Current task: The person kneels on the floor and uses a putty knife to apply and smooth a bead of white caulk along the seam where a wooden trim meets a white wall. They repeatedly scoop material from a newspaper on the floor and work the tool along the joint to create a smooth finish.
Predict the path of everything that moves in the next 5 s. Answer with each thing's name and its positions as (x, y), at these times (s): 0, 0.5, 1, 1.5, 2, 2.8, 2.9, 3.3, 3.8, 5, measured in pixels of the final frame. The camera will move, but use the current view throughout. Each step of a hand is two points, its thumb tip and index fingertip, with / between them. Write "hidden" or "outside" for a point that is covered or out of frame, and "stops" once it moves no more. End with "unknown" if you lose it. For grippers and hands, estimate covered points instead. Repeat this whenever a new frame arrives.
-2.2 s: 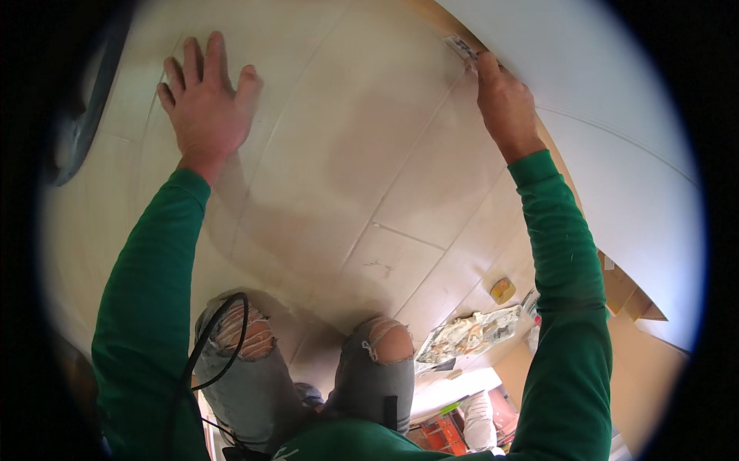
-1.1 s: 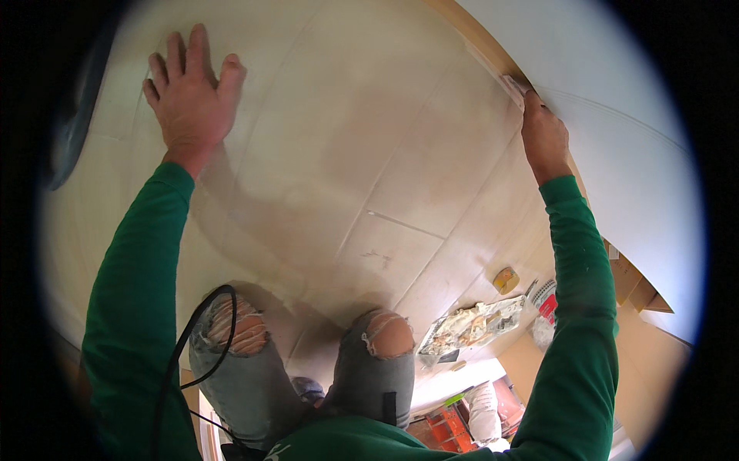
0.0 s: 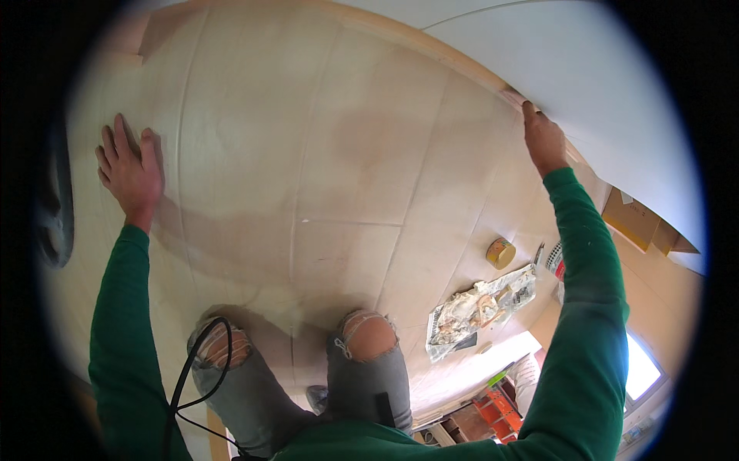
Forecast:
metal putty knife blade: (515, 98) (431, 225) (497, 191) (563, 202) (557, 203) (591, 169) (595, 172) (586, 161) (587, 157) (584, 151)
left hand: (148, 132)/(118, 115) (151, 129)/(129, 111) (500, 177)/(481, 173) (569, 192)/(564, 183) (556, 196)/(557, 202) (583, 160)/(582, 153) (587, 160)/(587, 154) (580, 146)/(579, 141) (578, 145)/(578, 138) (574, 137)/(577, 130)
right hand: (532, 121)/(527, 106) (423, 235)/(410, 230) (475, 232)/(481, 207) (544, 219)/(555, 216) stops

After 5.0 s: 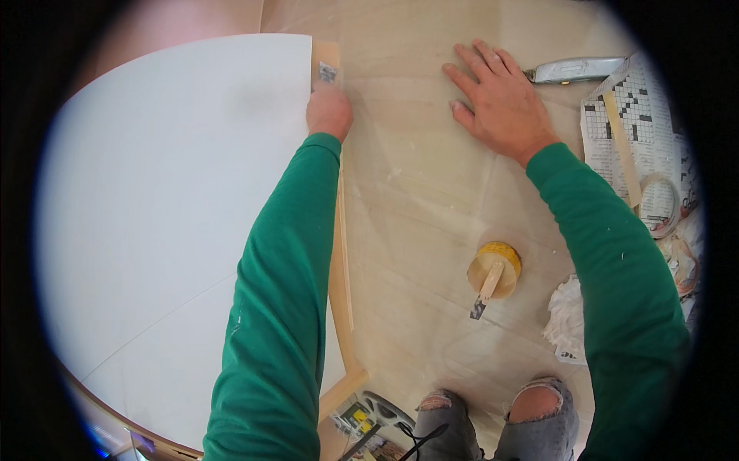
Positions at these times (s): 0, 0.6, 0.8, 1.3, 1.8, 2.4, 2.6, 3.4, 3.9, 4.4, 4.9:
metal putty knife blade: (328, 74) (329, 86) (328, 90) (329, 102) (329, 121) (330, 135) (330, 141) (330, 162) (331, 172) (331, 176) (330, 190)
left hand: (334, 94)/(325, 94) (337, 107)/(326, 106) (334, 109)/(325, 110) (336, 121)/(325, 121) (337, 139)/(327, 140) (337, 154)/(328, 154) (337, 161)/(327, 160) (335, 179)/(327, 180) (336, 183)/(327, 188) (337, 186)/(327, 192) (335, 204)/(327, 207)

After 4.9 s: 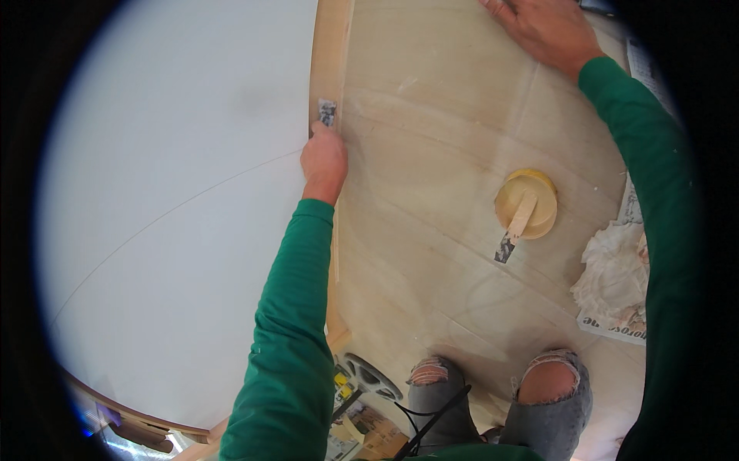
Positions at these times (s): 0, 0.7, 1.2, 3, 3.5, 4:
metal putty knife blade: (327, 114) (326, 133) (327, 144) (327, 194) (328, 206) (332, 227)
left hand: (330, 132)/(321, 135) (332, 146)/(321, 153) (332, 158)/(321, 164) (333, 208)/(323, 214) (333, 219)/(323, 225) (335, 242)/(329, 244)

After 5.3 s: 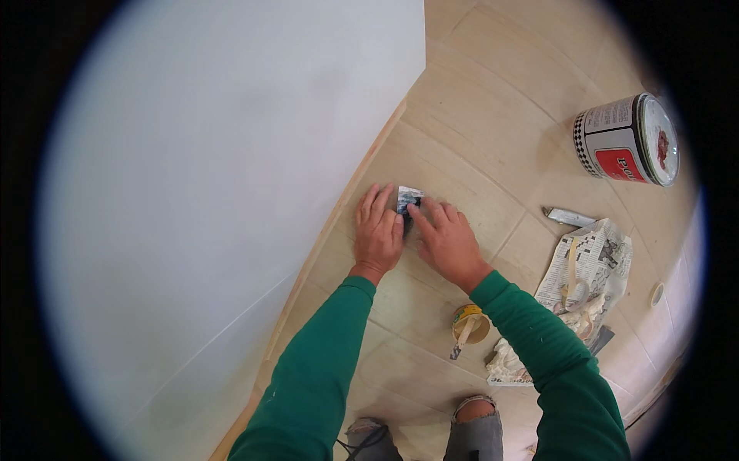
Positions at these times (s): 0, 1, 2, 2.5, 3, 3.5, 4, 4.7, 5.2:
metal putty knife blade: (409, 203) (423, 163) (440, 121) (429, 92) (450, 130) (426, 88) (430, 74) (436, 40) (437, 41)
left hand: (402, 217)/(395, 215) (410, 226)/(408, 194) stops
right hand: (421, 237)/(414, 205) (438, 181)/(453, 168) (453, 129)/(450, 115) (438, 112)/(433, 96) (459, 134)/(457, 122) (433, 106)/(430, 100) (442, 84)/(432, 77) (444, 52)/(442, 51) (432, 51)/(437, 55)

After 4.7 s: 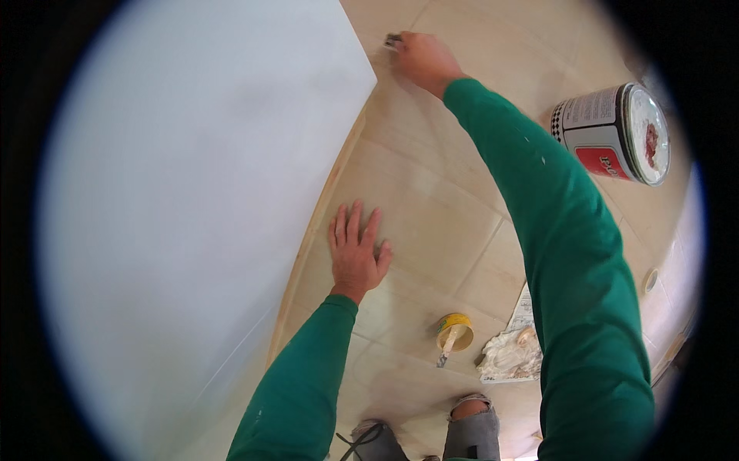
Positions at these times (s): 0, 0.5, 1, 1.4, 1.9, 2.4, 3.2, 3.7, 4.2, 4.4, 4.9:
metal putty knife blade: (394, 41) (396, 43) (390, 38) (405, 56) (388, 108) (387, 102) (386, 96) (386, 101) stops
right hand: (403, 54)/(402, 53) (390, 54)/(397, 58) (391, 49)/(397, 53) (401, 68)/(410, 74) (384, 119)/(393, 128) (383, 113)/(394, 121) (384, 108)/(393, 111) (383, 113)/(393, 118) (385, 115)/(397, 121) (388, 114)/(395, 123) (389, 110)/(397, 119)

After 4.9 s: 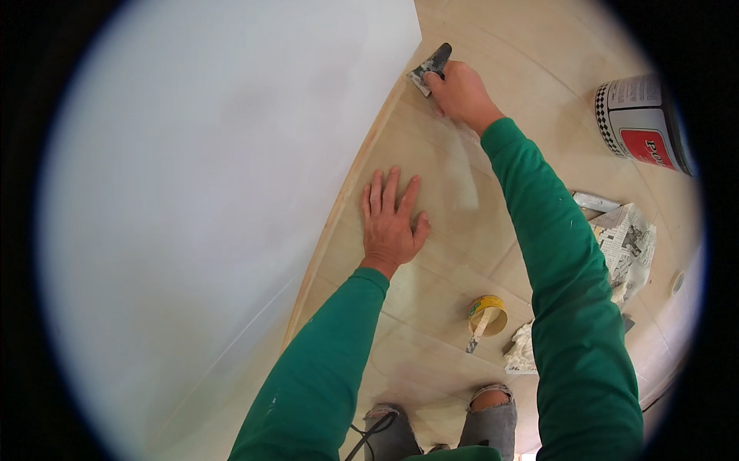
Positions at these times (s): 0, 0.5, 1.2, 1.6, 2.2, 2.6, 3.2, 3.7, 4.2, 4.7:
metal putty knife blade: (431, 67) (427, 69) (433, 70) (430, 71) (431, 69) (426, 76) (459, 75) stops
right hand: (429, 75)/(436, 85) (423, 76)/(435, 85) (423, 78)/(433, 89) (427, 79)/(435, 89) (427, 80)/(434, 97) (425, 84)/(438, 93) (406, 85)/(411, 86) (402, 77)/(409, 82) (401, 89)/(405, 90) (395, 126)/(398, 121)

